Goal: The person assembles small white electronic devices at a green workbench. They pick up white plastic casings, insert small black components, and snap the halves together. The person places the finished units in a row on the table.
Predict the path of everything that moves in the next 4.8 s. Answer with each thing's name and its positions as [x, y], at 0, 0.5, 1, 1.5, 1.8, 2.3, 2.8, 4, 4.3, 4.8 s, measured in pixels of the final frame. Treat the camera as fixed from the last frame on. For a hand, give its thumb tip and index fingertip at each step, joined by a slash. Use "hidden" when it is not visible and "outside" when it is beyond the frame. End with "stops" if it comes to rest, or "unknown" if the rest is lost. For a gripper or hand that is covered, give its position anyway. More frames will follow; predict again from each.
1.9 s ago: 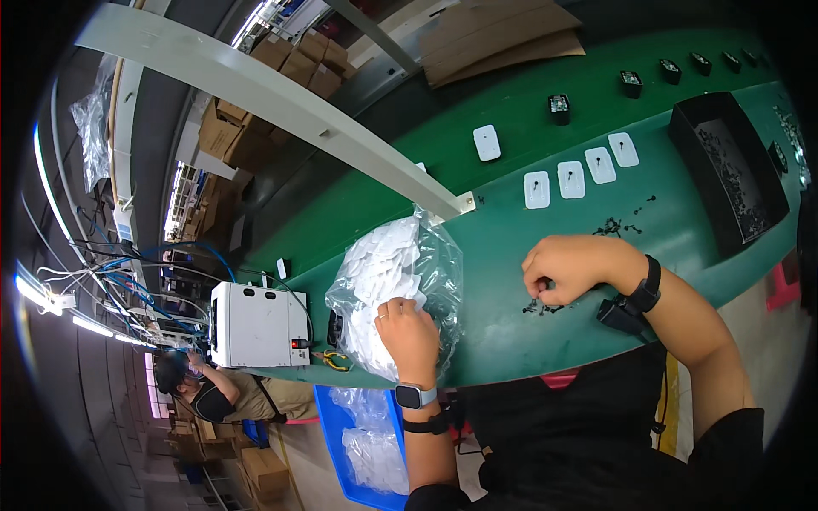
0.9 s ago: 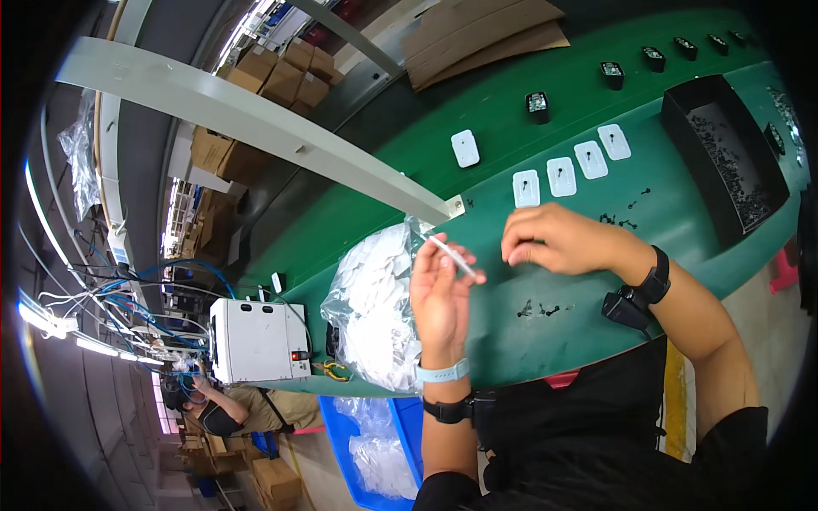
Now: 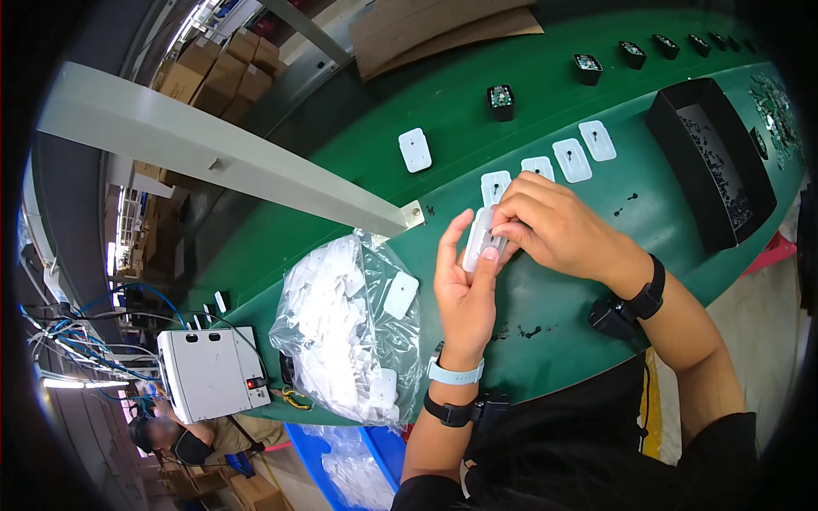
white plastic cover: [479, 239] [480, 238] [478, 238] [483, 240] [478, 242] [483, 244] [453, 231] [487, 224] [499, 226] [495, 229]
black housing with circuit board: [501, 101] [501, 101] [501, 101] [501, 101] [501, 101] [501, 101] [501, 101] [530, 229] [524, 229] [515, 230]
small black pin: [492, 233] [491, 235] [488, 235] [487, 239] [487, 238] [489, 240] [451, 231] [489, 218] hidden hidden
left hand: [492, 248]/[471, 210] [493, 247]/[478, 211] [493, 245]/[478, 212] [481, 243]/[474, 217] [483, 245]/[480, 222] [484, 246]/[482, 227] [449, 237]/[449, 224] [482, 250]/[477, 216] [506, 257]/[493, 218] [505, 258]/[489, 222]
right hand: [501, 233]/[509, 222] [500, 235]/[509, 227] [497, 234]/[506, 227] [496, 240]/[491, 218] [504, 243]/[502, 232] [497, 231]/[499, 212] [479, 123]/[484, 106] [527, 231]/[515, 197] [527, 233]/[515, 205] [523, 244]/[511, 215]

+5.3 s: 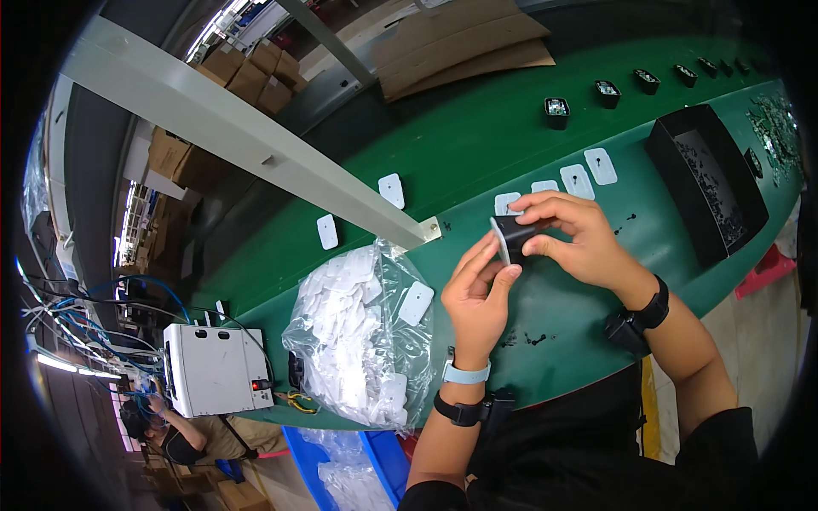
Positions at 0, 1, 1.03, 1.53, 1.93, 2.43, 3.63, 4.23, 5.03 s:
white plastic cover: [500, 240] [525, 271] [523, 272] [471, 158] [452, 169] stops
white plastic cover: [415, 304] [415, 304] [415, 304] [415, 304] [418, 297] [432, 248] [501, 255] [514, 258] [511, 248]
black housing with circuit board: [516, 238] [516, 255] [515, 254] [478, 168] [455, 185] stops
small black pin: hidden hidden hidden hidden hidden [526, 336] [519, 256] [517, 253] [509, 248]
left hand: [514, 266]/[497, 236] [496, 269]/[492, 244] [497, 268]/[492, 243] [484, 272]/[481, 265] [427, 313]/[412, 303] [422, 264]/[429, 235] [493, 274]/[483, 213] [500, 271]/[501, 218] [500, 250]/[517, 243]
right hand: [527, 250]/[523, 224] [523, 271]/[522, 254] [523, 269]/[521, 251] [481, 154]/[477, 139] [475, 170]/[468, 159] [539, 330]/[534, 328] [532, 260]/[536, 254] [529, 254]/[535, 245] [518, 247]/[517, 235]

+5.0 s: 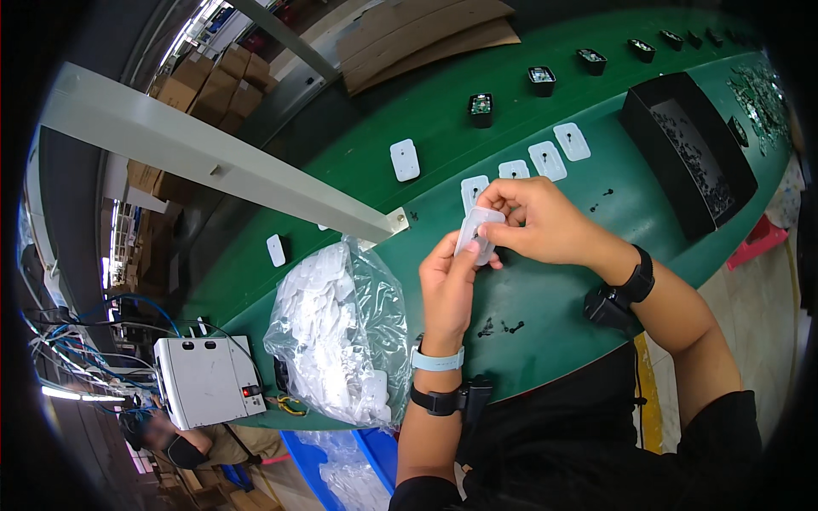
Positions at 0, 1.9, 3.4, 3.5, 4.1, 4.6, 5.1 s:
white plastic cover: [478, 235] [471, 225] [485, 230] [485, 235] [437, 142] [408, 162] [408, 162]
black housing with circuit board: [481, 110] [494, 218] [475, 217] [475, 221] [448, 141] [414, 179] [414, 179]
left hand: [468, 238]/[487, 229] [465, 243]/[459, 216] [472, 243]/[455, 214] [471, 243]/[458, 213] [469, 231]/[446, 208] [394, 318]/[386, 307] [344, 327]/[338, 319]
right hand: [486, 233]/[485, 221] [501, 221]/[487, 201] [491, 239]/[485, 210] [492, 239]/[485, 215] [447, 141]/[446, 120] [434, 137]/[436, 110] [504, 298]/[493, 295]

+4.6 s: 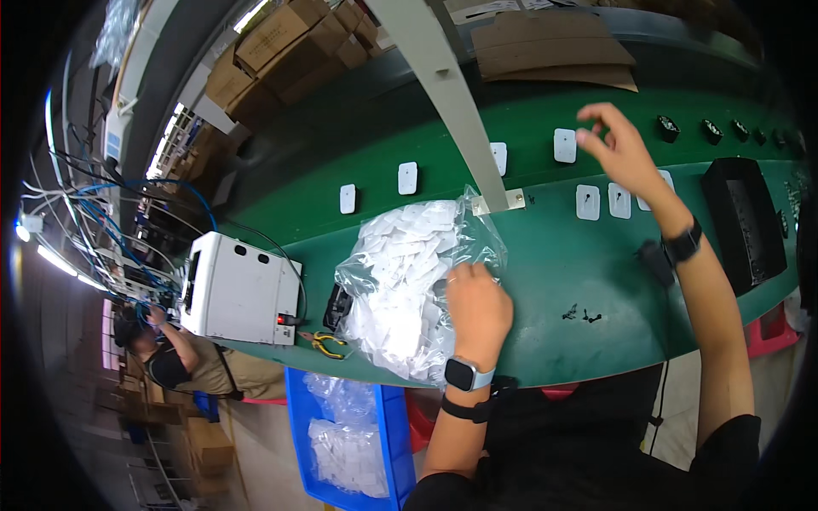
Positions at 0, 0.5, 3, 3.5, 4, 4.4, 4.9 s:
white plastic cover: hidden hidden hidden hidden hidden [562, 199] [584, 220]
small black pin: hidden hidden [571, 310] [573, 303] [575, 304] [603, 220] [601, 215]
left hand: [487, 282]/[480, 271] [428, 279]/[425, 269] unknown
right hand: [580, 139]/[583, 119] [594, 290]/[585, 286] [577, 308]/[576, 306] [589, 304]/[583, 300] [582, 305]/[582, 301] [608, 225]/[606, 220] [610, 227]/[613, 217]

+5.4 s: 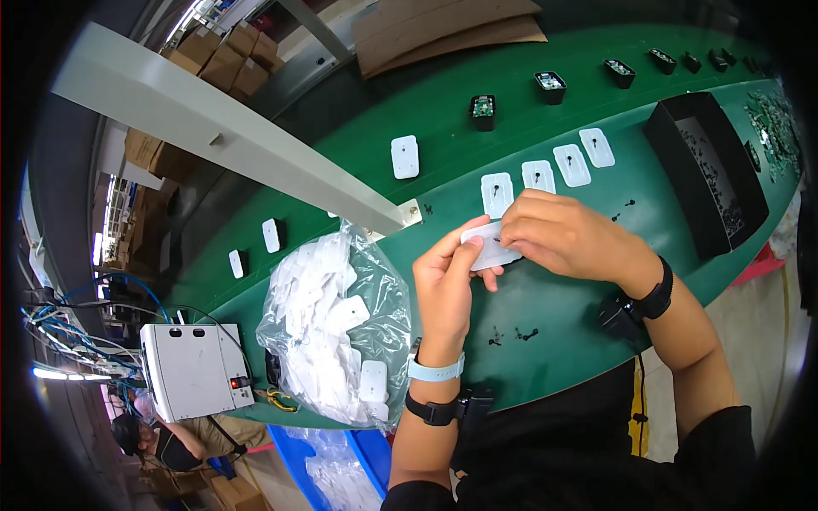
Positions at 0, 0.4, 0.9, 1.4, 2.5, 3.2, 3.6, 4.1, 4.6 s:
white plastic cover: [491, 245] [494, 250] [500, 247] [445, 223] [463, 215] [499, 224] stops
black housing with circuit board: [482, 111] [482, 111] [482, 111] [482, 111] [520, 224] [527, 220] [522, 224] stops
small black pin: [498, 240] [501, 249] [506, 247] [449, 214] [463, 208] hidden hidden hidden hidden
left hand: [473, 237]/[485, 219] [479, 242]/[493, 226] [501, 245]/[501, 234] [442, 220]/[455, 211] [440, 221]/[462, 190] [493, 237]/[487, 206] [500, 244]/[490, 212] [508, 255]/[490, 217] [508, 259]/[490, 226]
right hand: [519, 251]/[513, 242] [521, 255]/[514, 244] [518, 250]/[508, 219] [537, 170]/[539, 161] [530, 228]/[523, 182] [528, 224]/[515, 195] [525, 230]/[512, 200] [530, 240]/[513, 211] [532, 245]/[515, 215]

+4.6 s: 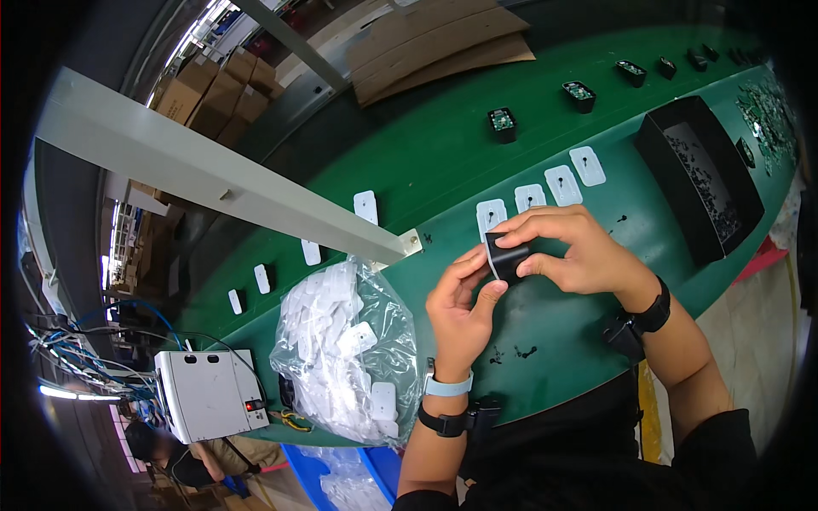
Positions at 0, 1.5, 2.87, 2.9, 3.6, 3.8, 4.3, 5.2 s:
white plastic cover: [492, 258] [487, 259] [414, 194] stops
white plastic cover: [357, 339] [357, 339] [346, 311] [345, 310] [443, 260] [473, 252] [486, 254] [489, 254]
black housing with circuit board: [509, 257] [490, 236] [418, 212] stops
small black pin: hidden hidden [497, 334] [498, 336] [492, 272] [500, 247] stops
left hand: [504, 282]/[486, 252] [487, 259]/[483, 239] [366, 335]/[360, 315] [364, 334]/[358, 315] [440, 241]/[433, 225] [478, 258]/[457, 220] [495, 264]/[472, 232] [499, 268]/[480, 237]
right hand: [526, 268]/[508, 242] [505, 258]/[496, 219] [511, 327]/[501, 327] [511, 331]/[501, 331] [503, 274]/[502, 272] [510, 248]/[510, 242] stops

